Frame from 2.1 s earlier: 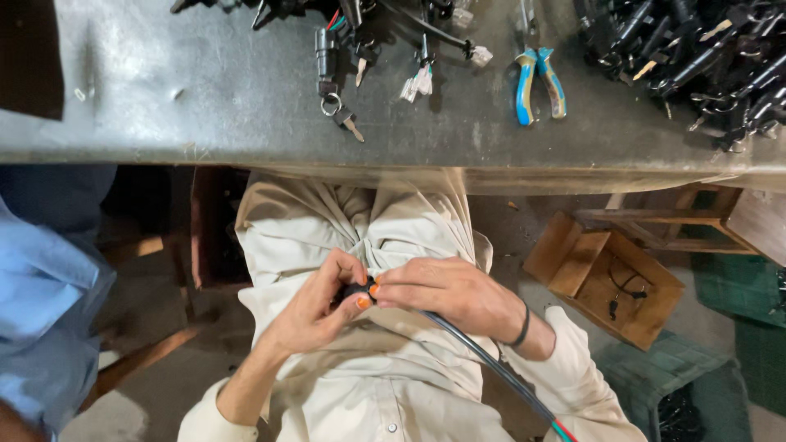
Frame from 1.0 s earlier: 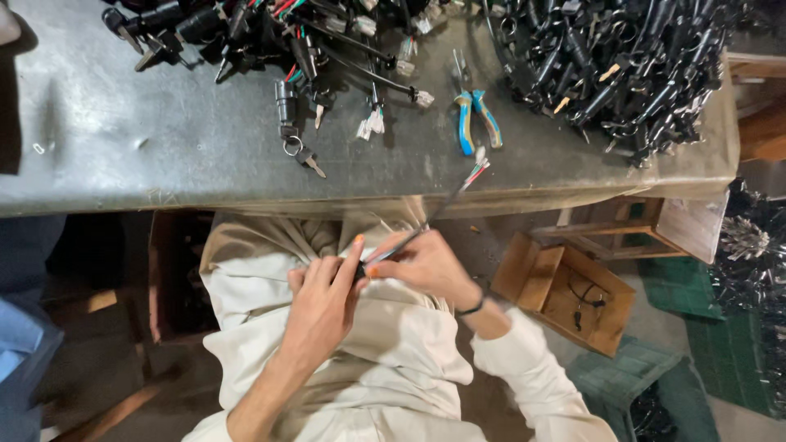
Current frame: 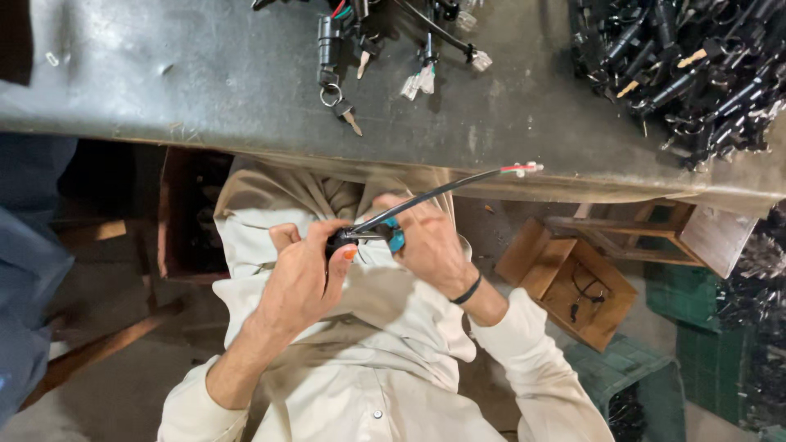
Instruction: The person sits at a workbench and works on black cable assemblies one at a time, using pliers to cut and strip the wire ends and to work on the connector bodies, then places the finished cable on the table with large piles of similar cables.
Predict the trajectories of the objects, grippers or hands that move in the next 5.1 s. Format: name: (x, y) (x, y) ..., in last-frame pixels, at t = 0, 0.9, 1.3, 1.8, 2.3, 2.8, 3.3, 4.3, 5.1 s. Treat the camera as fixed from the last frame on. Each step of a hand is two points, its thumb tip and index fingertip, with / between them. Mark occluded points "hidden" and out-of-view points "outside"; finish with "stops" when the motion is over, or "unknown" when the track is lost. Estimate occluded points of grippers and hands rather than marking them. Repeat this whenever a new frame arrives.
blue and yellow pliers: (387, 233) (377, 242) (379, 243) (379, 247) (389, 251) (386, 252) (441, 228) (546, 86) (546, 86)
black ignition switch cable: (424, 198) (393, 172) (400, 172) (402, 177) (414, 219) (401, 209) (415, 157) hidden hidden
black ignition switch cable: hidden hidden hidden hidden hidden hidden hidden (426, 22) (341, 208)
left hand: (349, 250)/(345, 230) (350, 235)/(330, 212) (355, 239)/(338, 214) (355, 241)/(339, 217) (361, 266)/(351, 239) (358, 269)/(343, 244) (393, 212)/(379, 182) (401, 121)/(401, 123) (286, 161)/(300, 132)
right hand: (388, 236)/(381, 215) (377, 256)/(376, 232) (378, 254)/(382, 232) (377, 257)/(379, 234) (382, 253)/(377, 227) (384, 267)/(387, 246) (440, 234)/(443, 212) (504, 136)/(541, 108) (406, 261)/(405, 237)

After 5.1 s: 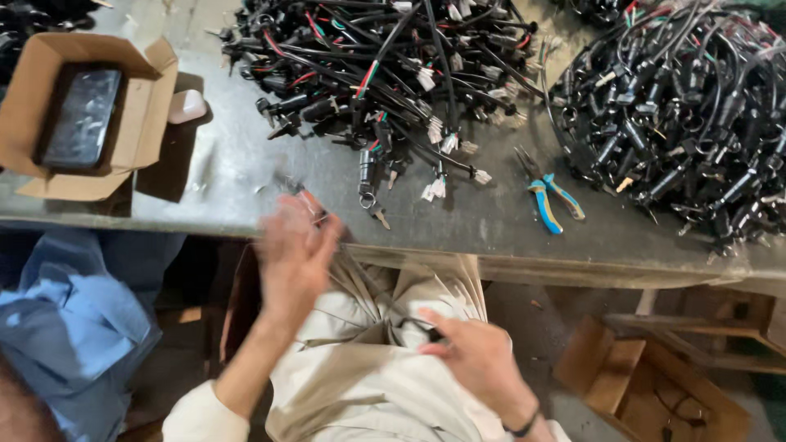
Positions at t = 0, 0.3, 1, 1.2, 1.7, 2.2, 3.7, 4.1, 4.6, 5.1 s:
blue and yellow pliers: (543, 190) (543, 190) (543, 190) (543, 190) (543, 190) (543, 190) (543, 190) (543, 190) (556, 215) (403, 322)
black ignition switch cable: (375, 292) (349, 281) (419, 299) (468, 339) (478, 315) (470, 346) (461, 270) (460, 307) (447, 244) (431, 277)
left hand: (334, 254)/(345, 233) (388, 299)/(389, 303) (352, 275)/(352, 240) (398, 321)/(386, 296) (401, 355)/(412, 347) (400, 344)/(397, 320) (402, 309)/(429, 287) (405, 334)/(414, 292) (393, 315)/(378, 285) (378, 325)/(371, 306)
right hand: (434, 345)/(431, 320) (396, 380)/(414, 386) (496, 348)/(516, 341) (422, 347)/(433, 323) (421, 336)/(415, 328) (416, 355)/(402, 346) (412, 328)/(406, 323) (418, 332)/(414, 325) (550, 238)/(563, 241) (416, 346)/(413, 322)

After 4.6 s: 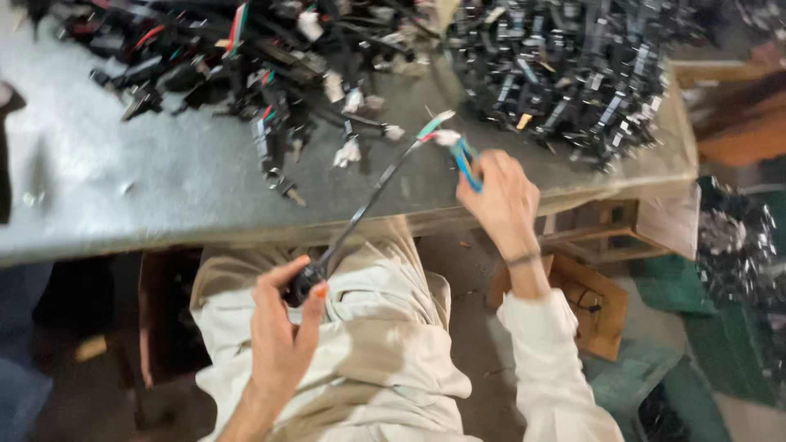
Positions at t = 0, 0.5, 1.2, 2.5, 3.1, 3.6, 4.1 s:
blue and yellow pliers: (464, 157) (335, 294) (343, 295) (363, 300) (441, 188) (452, 130) (454, 137)
black ignition switch cable: (366, 206) (356, 243) (339, 226) (377, 259) (411, 122) hidden hidden
left hand: (324, 291)/(302, 265) (310, 305)/(299, 287) (315, 304)/(296, 289) (340, 331)/(323, 310) (404, 188)/(385, 151) (284, 65)/(286, 37) (290, 171)/(296, 167)
right hand: (463, 181)/(474, 181) (356, 314)/(347, 292) (357, 310)/(340, 283) (359, 302)/(360, 287) (434, 197)/(437, 175) (429, 152)/(453, 116) (429, 176)/(465, 155)

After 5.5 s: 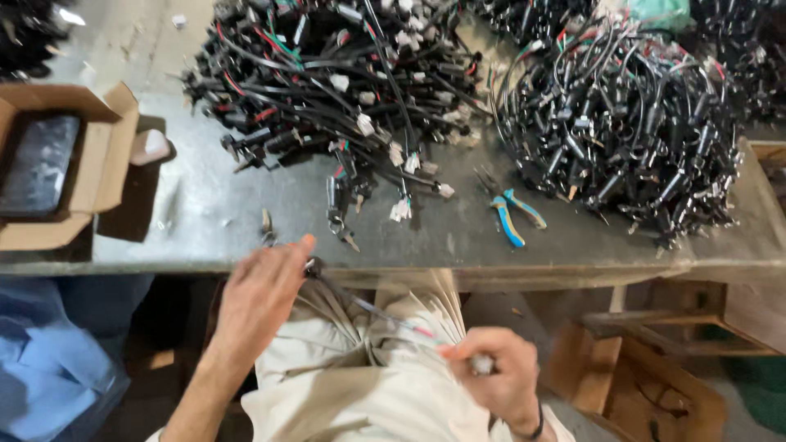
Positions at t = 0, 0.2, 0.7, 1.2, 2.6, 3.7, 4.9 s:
blue and yellow pliers: (505, 205) (505, 205) (505, 205) (505, 205) (507, 208) (384, 347) (402, 350)
black ignition switch cable: (362, 304) (435, 327) (471, 334) (484, 373) (402, 288) (380, 285) (424, 306)
left hand: (296, 285)/(307, 253) (352, 314)/(342, 291) (378, 363)/(387, 355) (380, 375)/(375, 355) (372, 336)/(358, 309) (353, 351)/(342, 333) (377, 388)/(365, 367)
right hand: (451, 353)/(471, 351) (426, 359)/(440, 334) (405, 356)/(400, 340) (402, 377)/(393, 365) (494, 229)/(511, 234) (384, 361)/(376, 331) (387, 346)/(394, 336)

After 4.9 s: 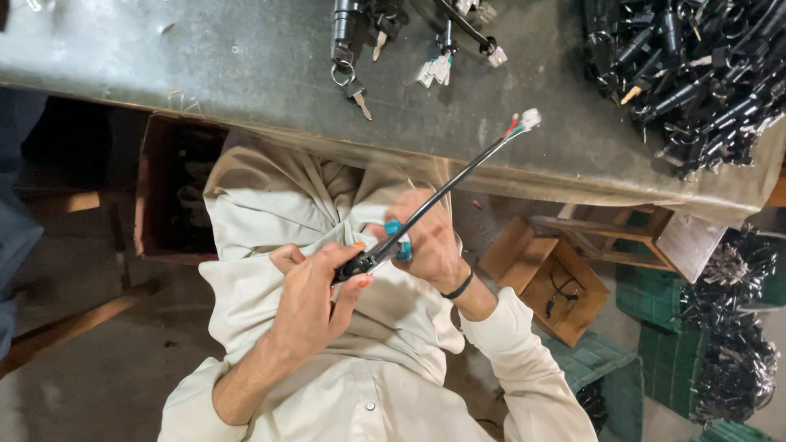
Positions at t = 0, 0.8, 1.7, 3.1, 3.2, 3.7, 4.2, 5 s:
blue and yellow pliers: (398, 239) (375, 238) hidden (575, 44) stops
black ignition switch cable: (436, 196) (387, 150) (668, 10) hidden hidden hidden hidden hidden
black ignition switch cable: hidden hidden hidden (440, 206) (415, 179) (305, 140) (401, 173) (489, 220)
left hand: (367, 278)/(356, 254) (346, 234)/(331, 216) (604, 95)/(695, 8) (343, 251)/(367, 220) (306, 179)/(334, 156) (357, 189)/(361, 182) (296, 135)/(318, 78) (386, 239)/(385, 215)
right hand: (375, 230)/(389, 222) (374, 249)/(377, 229) (507, 102)/(562, 57) (506, 194)/(500, 177) (486, 203)/(479, 183) (377, 254)/(390, 247) (490, 243)/(509, 240) (415, 219)/(412, 201)

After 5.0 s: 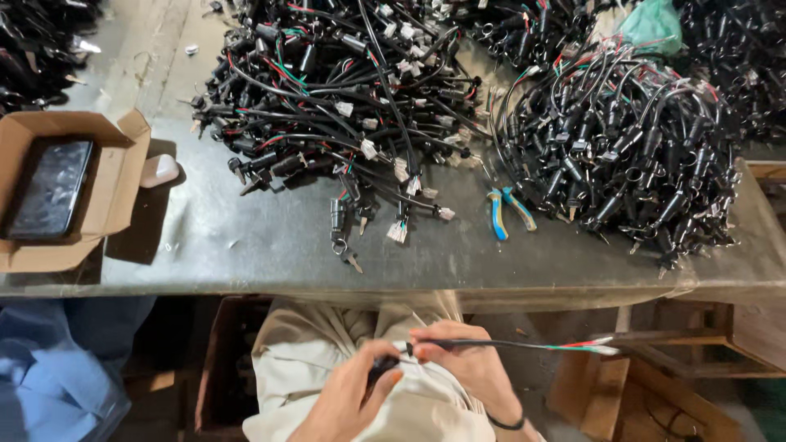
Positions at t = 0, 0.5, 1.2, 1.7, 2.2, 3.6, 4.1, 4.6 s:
blue and yellow pliers: (502, 200) (502, 200) (502, 200) (502, 200) (502, 200) (424, 366) (407, 338) (457, 252)
black ignition switch cable: (485, 343) (476, 347) (469, 405) (451, 430) (471, 342) (395, 277) (377, 295) (420, 324)
left hand: (396, 375)/(393, 352) (398, 404)/(411, 400) (401, 404)/(392, 379) (394, 411)/(387, 387) (397, 369)/(427, 346) (363, 340)/(350, 317) (342, 358)/(329, 336) (375, 382)/(362, 351)
right hand: (421, 353)/(416, 337) (439, 380)/(430, 373) (411, 399)/(416, 386) (419, 416)/(414, 401) (414, 378)/(406, 376) (426, 393)/(417, 368) (424, 356)/(416, 341) (452, 314)/(471, 300)

